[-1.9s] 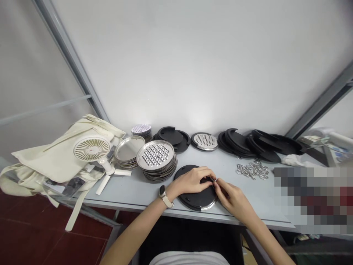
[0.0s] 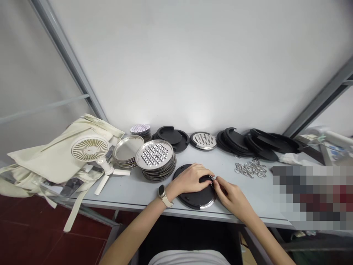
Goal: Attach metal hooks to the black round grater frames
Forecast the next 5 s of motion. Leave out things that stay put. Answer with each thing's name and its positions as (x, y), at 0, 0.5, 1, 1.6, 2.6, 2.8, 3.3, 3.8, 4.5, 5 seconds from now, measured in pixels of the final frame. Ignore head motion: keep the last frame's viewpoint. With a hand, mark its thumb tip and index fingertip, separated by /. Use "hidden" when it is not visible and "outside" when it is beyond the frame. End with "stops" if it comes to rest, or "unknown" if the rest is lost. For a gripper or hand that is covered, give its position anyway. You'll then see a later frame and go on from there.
left hand: (212, 182)/(216, 177) (211, 182)/(216, 179) (211, 182)/(217, 178) (211, 182)/(217, 178) (211, 182)/(218, 177) (211, 182)/(216, 178) (211, 181)/(217, 178) (211, 181)/(219, 177) (212, 181)/(219, 177) (210, 173)/(215, 176)

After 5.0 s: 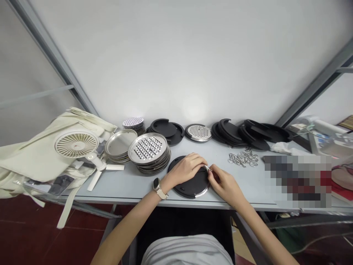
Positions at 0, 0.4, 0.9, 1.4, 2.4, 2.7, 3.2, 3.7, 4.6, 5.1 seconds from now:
left hand: (204, 165)/(208, 167) (203, 165)/(207, 167) (204, 172)/(208, 168) stops

